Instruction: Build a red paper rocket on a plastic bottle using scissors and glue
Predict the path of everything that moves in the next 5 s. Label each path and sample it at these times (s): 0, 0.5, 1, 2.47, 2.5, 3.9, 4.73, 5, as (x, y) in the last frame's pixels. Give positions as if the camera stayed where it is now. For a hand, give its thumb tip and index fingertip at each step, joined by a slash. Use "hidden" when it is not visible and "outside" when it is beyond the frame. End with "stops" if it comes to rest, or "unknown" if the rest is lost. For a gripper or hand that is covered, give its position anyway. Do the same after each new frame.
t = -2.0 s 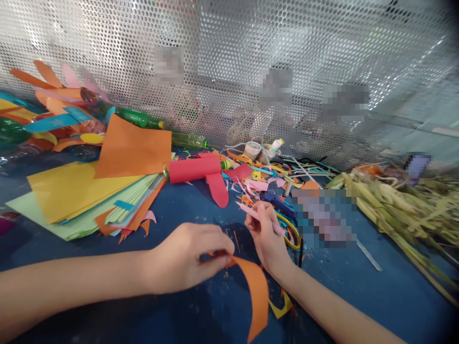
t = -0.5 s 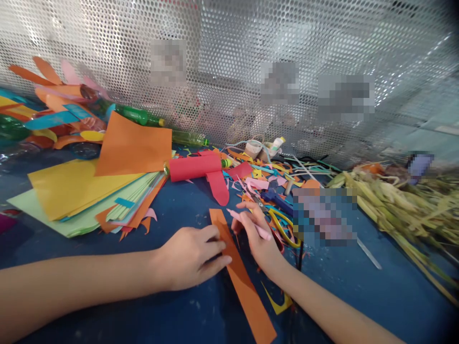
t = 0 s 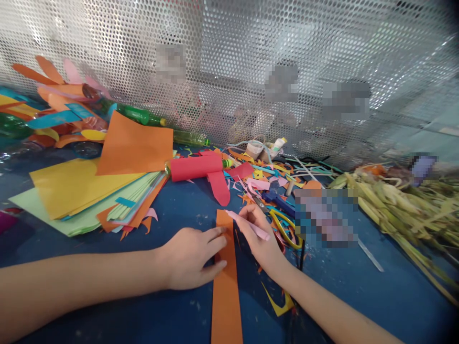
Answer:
left hand: (223, 261)/(226, 246) (225, 265)/(227, 245) (226, 270)/(226, 245) stops
right hand: (239, 216)/(244, 220) (239, 216)/(246, 223) (234, 219)/(239, 226) (232, 220)/(240, 229) (233, 220)/(240, 229) (230, 219)/(232, 225) (240, 219)/(248, 228) (243, 220)/(251, 230)

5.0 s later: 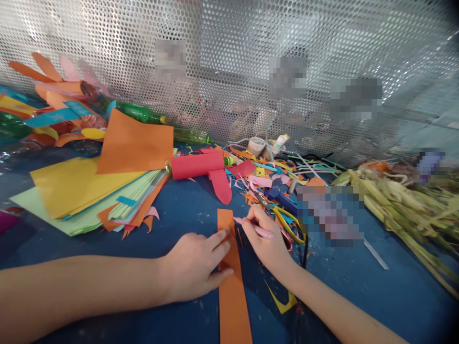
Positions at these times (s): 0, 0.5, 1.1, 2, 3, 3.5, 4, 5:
orange paper strip: (231, 272) (231, 272) (231, 272) (231, 272) (231, 272) (231, 272) (231, 272) (224, 249)
pink pen: (254, 227) (255, 231) (265, 218) (248, 220) (241, 226) (242, 224) (257, 191) (242, 188)
left hand: (230, 269)/(230, 243) (228, 270)/(232, 240) (227, 269)/(227, 243) (215, 222)/(220, 213) (219, 229)/(222, 228) (221, 226)/(221, 224) (226, 224)/(225, 204) (220, 205)/(223, 194)
right hand: (245, 219)/(253, 229) (247, 224)/(256, 230) (258, 208)/(261, 218) (254, 206)/(261, 223) (247, 212)/(254, 225) (251, 208)/(250, 222) (264, 197)/(259, 190) (276, 226)/(284, 219)

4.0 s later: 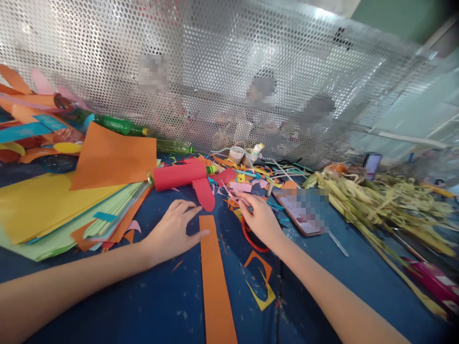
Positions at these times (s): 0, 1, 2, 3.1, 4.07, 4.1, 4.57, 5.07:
orange paper strip: (214, 277) (206, 254) (199, 243) (205, 238) (207, 238) (207, 238) (208, 240) (211, 242)
pink pen: (233, 196) (220, 195) stops
scissors with red and yellow handles: (251, 226) (253, 218) (244, 211) (215, 243) stops
left hand: (206, 230)/(206, 210) (200, 212)/(203, 201) (197, 203)/(200, 204) (196, 206)/(199, 208) (197, 208)/(197, 210) stops
right hand: (241, 201)/(237, 195) (253, 227)/(259, 220) (253, 201)/(236, 218) (220, 247)/(219, 250) (217, 250)/(218, 249) (216, 250)/(218, 249) (216, 248)/(217, 249) (215, 248)/(211, 246)

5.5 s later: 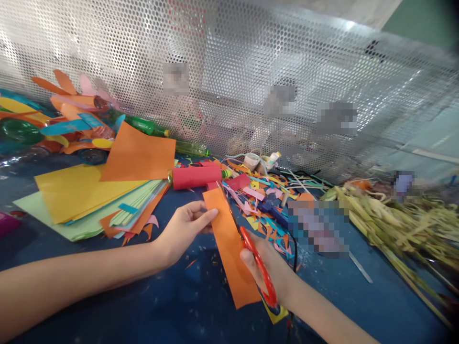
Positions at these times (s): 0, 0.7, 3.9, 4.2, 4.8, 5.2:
orange paper strip: (231, 247) (215, 241) (181, 201) (182, 202) (182, 202) (183, 195)
left hand: (219, 210)/(221, 212) (215, 202)/(215, 207) (211, 204)/(216, 204) (213, 205)/(217, 204) (213, 205)/(217, 204) (211, 200)/(212, 197)
right hand: (237, 249)/(228, 245) (242, 243)/(248, 251) unknown

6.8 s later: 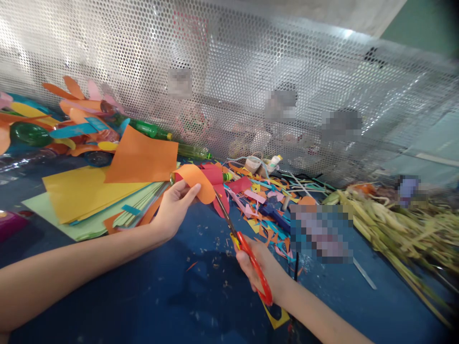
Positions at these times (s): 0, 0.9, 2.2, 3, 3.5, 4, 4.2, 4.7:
orange paper strip: (194, 179) (200, 183) (204, 188) (202, 186) (201, 185) (229, 223) (238, 246) (225, 275)
scissors with red and yellow handles: (241, 244) (243, 245) (244, 245) (244, 243) (249, 235) (265, 218) (277, 215) (253, 229)
left hand: (201, 186)/(204, 178) (206, 191)/(207, 186) (209, 195)/(210, 195) (209, 195)/(210, 190) (209, 197)/(212, 194) (224, 240)/(224, 205) (226, 262)/(236, 223) (230, 244)/(230, 207)
right hand: (234, 249)/(241, 258) (239, 259)/(244, 262) (240, 259)/(243, 258) (236, 258)/(246, 257) (246, 240)/(245, 252) (242, 225)/(249, 225) (246, 222)/(255, 229) (226, 247)/(227, 236)

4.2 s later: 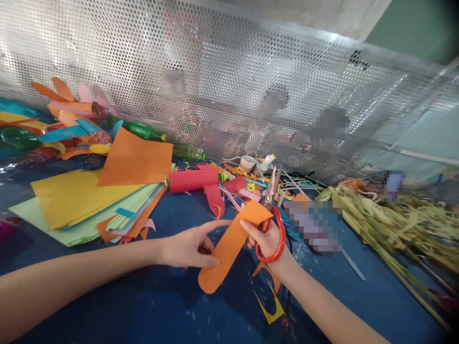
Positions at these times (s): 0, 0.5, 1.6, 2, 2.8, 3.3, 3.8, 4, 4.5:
orange paper strip: (232, 245) (220, 273) (222, 251) (220, 242) (218, 230) (220, 230) stops
scissors with red and yellow handles: (269, 213) (246, 227) (246, 238) stops
left hand: (221, 261)/(230, 222) (224, 242)/(224, 206) (214, 211)/(217, 186) (212, 211)/(215, 184) (214, 212)/(214, 183) (214, 214)/(216, 185) stops
right hand: (240, 220)/(249, 228) (221, 246)/(222, 235) (247, 243)/(238, 265) (243, 242)/(223, 242) (241, 246)/(228, 251) (242, 246)/(231, 253) (240, 245)/(237, 257) stops

